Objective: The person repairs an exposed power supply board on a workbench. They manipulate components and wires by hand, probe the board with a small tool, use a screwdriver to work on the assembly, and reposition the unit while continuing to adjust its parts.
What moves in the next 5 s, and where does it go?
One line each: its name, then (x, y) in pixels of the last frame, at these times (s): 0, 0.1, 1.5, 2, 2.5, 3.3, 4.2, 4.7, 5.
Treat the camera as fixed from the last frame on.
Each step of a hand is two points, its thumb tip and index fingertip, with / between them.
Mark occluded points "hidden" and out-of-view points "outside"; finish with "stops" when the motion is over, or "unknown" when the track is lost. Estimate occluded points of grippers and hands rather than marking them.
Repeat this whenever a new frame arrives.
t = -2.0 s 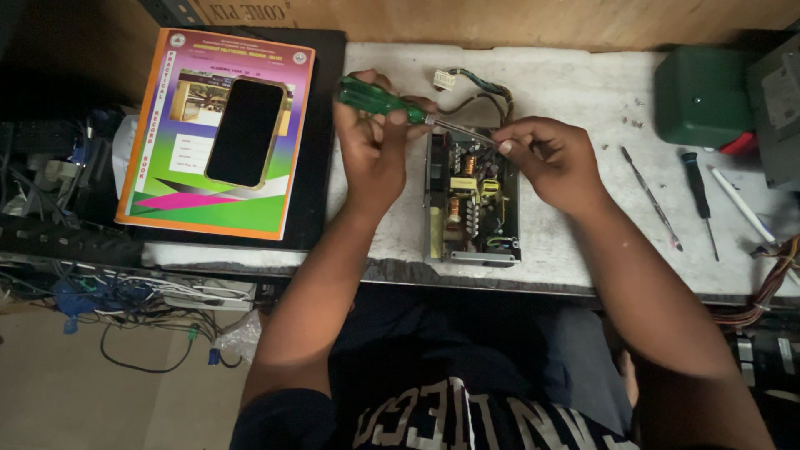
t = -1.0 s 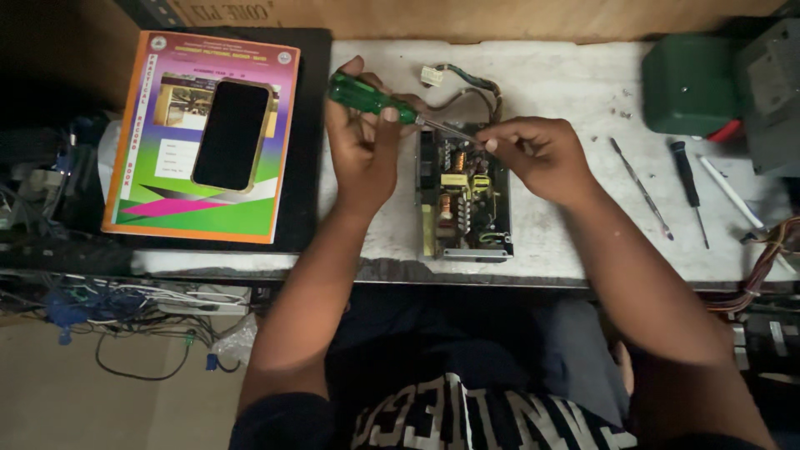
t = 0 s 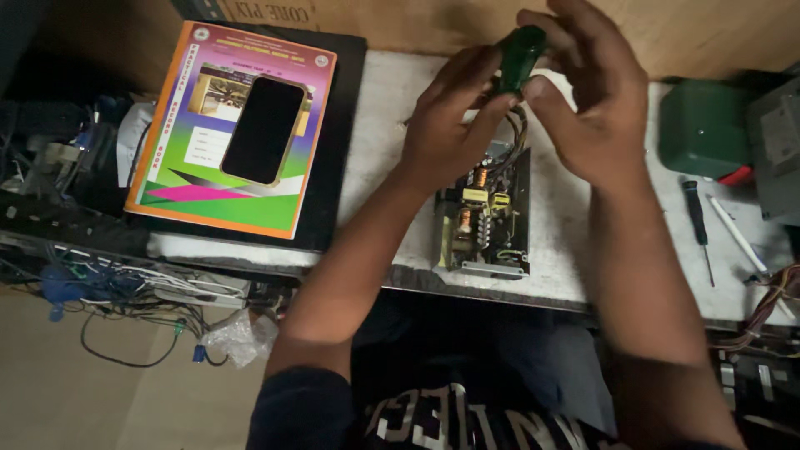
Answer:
green-handled screwdriver: (516, 63) (520, 64) (509, 75) (509, 78) (509, 79) (511, 80) (512, 88) stops
left hand: (510, 99)/(506, 47) (508, 101)/(504, 48) (500, 112)/(495, 62) (500, 112)/(494, 62) (500, 113)/(496, 63) (502, 114)/(498, 65) (503, 124)/(496, 73) (501, 135)/(493, 83) (500, 134)/(492, 97)
right hand: (531, 85)/(569, 4) (523, 80)/(557, 6) (507, 90)/(521, 49) (507, 91)/(521, 52) (507, 93)/(519, 55) (510, 93)/(522, 56) (496, 101)/(531, 67) (501, 109)/(510, 50) (490, 108)/(523, 70)

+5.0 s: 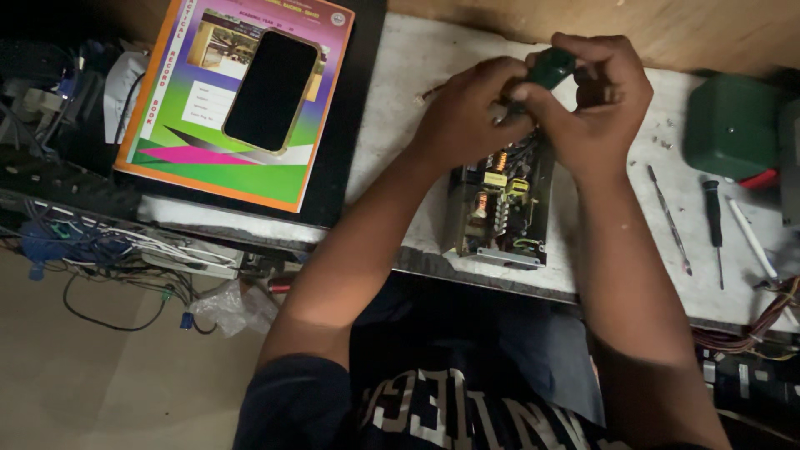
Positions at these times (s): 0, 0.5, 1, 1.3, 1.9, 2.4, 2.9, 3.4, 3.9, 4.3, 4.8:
green-handled screwdriver: (545, 72) (539, 71) (556, 73) (536, 66) (537, 59) (554, 69) (526, 73) (527, 71) (531, 69) (538, 64) (521, 78)
left hand: (525, 118)/(521, 77) (524, 107)/(520, 93) (528, 113)/(523, 92) (521, 112)/(512, 96) (522, 100)/(529, 77) (528, 114)/(528, 80) (524, 117)/(522, 63) (526, 106)/(516, 84) (527, 102)/(513, 88) (527, 99)/(519, 86) (527, 104)/(525, 85)
right hand: (520, 89)/(560, 49) (540, 81)/(548, 30) (517, 74)/(582, 45) (534, 79)/(549, 20) (542, 63)/(563, 16) (521, 86)/(583, 48) (518, 75)/(542, 32) (514, 84)/(538, 42) (523, 79)/(539, 47) (529, 71)/(547, 41) (549, 101)/(588, 41)

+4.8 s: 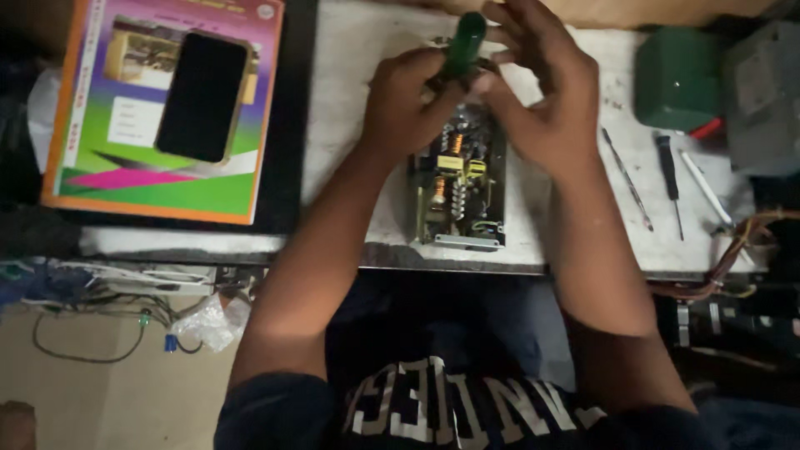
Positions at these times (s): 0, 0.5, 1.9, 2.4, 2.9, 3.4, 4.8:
green-handled screwdriver: (460, 55) (415, 51) (414, 45) (417, 44) (424, 48) (429, 50) (526, 114)
left hand: (470, 81)/(466, 62) (439, 66)/(437, 54) (415, 42)/(425, 28) (424, 49)/(429, 35) (444, 59)/(444, 38) (451, 71)/(446, 41) (510, 162)/(491, 135)
right hand: (488, 77)/(516, 11) (655, 184)/(659, 166) (520, 115)/(512, 118) (521, 112)/(514, 120) (519, 109)/(510, 119) (510, 123)/(509, 130) (531, 153)/(559, 106)

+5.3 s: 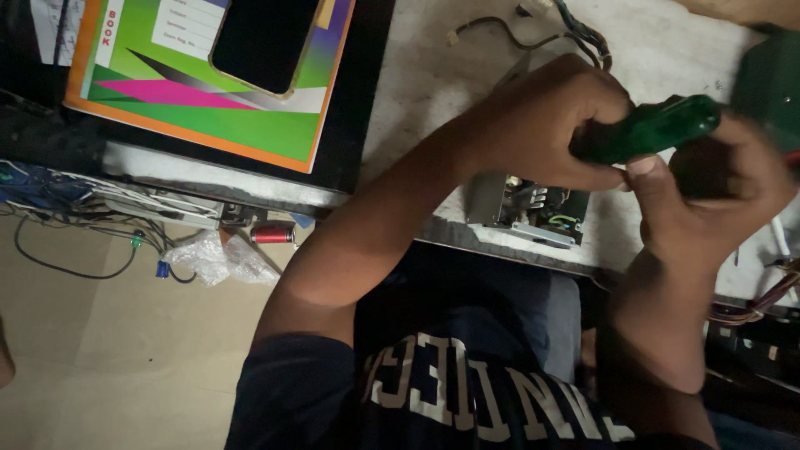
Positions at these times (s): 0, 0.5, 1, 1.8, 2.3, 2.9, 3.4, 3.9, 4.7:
green-handled screwdriver: (638, 135) (625, 146) (629, 121) (580, 75) (567, 80) (556, 153) (571, 150) (584, 145) (588, 169)
left hand: (616, 186)/(588, 150) (600, 192)/(586, 156) (612, 176)/(572, 136) (612, 127)/(599, 98) (604, 139)/(593, 111) (594, 204)/(617, 160) (605, 204)/(613, 173) (605, 198)/(620, 158) (568, 204)/(541, 187)
right hand: (634, 156)/(676, 125) (617, 163)/(663, 128) (638, 169)/(675, 112) (532, 198)/(558, 176) (557, 202)/(574, 196) (570, 219)/(582, 213) (552, 220)/(567, 204) (578, 207)/(600, 173) (576, 191)/(621, 136)

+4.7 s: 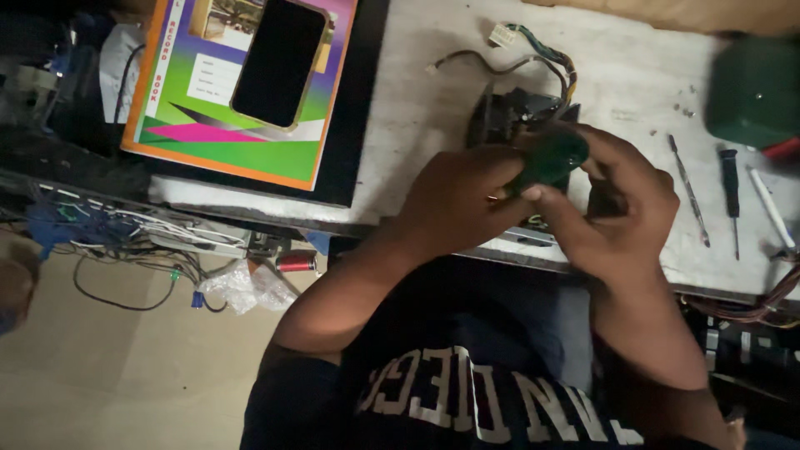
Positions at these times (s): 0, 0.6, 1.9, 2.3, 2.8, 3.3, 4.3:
green-handled screwdriver: (545, 165) (546, 162) (548, 163) (551, 162) (554, 160) (573, 167) (581, 194)
left hand: (536, 200)/(511, 187) (541, 195)/(521, 180) (544, 194)/(529, 176) (545, 196)/(531, 177) (543, 198)/(533, 170) (556, 204)/(555, 168) (550, 226)/(548, 180)
right hand: (534, 185)/(563, 132) (532, 179)/(566, 124) (528, 177)/(560, 133) (528, 176)/(561, 130) (536, 176)/(576, 129) (550, 181)/(597, 140) (563, 193)/(638, 167)

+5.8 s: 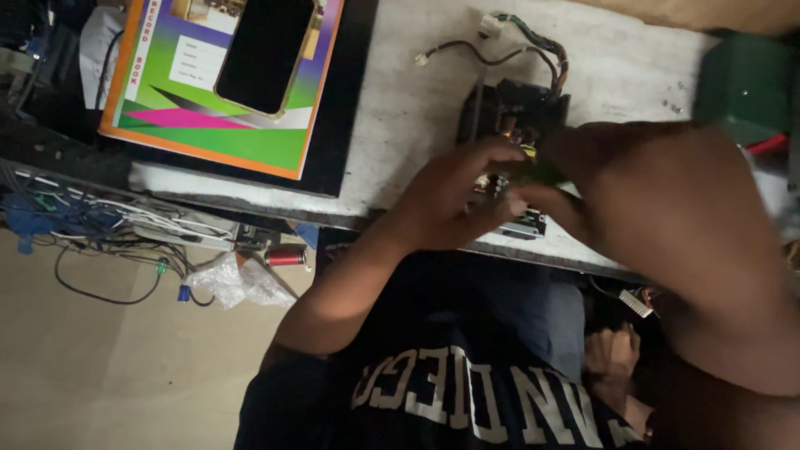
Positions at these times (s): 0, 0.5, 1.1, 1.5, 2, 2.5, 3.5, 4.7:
green-handled screwdriver: (535, 171) (520, 170) (496, 162) (521, 174) (514, 166) (518, 172) (774, 138) (708, 185)
left hand: (518, 206)/(520, 158) (518, 192)/(525, 175) (520, 187)/(522, 139) (536, 214)/(531, 173) (515, 187)/(517, 150) (524, 210)/(529, 160) (467, 192)/(452, 134) (483, 190)/(479, 138)
right hand: (531, 200)/(570, 159) (578, 197)/(525, 161) (520, 199)/(499, 159) (550, 173)/(596, 159) (559, 196)/(539, 155) (556, 187)/(553, 167) outside (609, 193)/(618, 181)

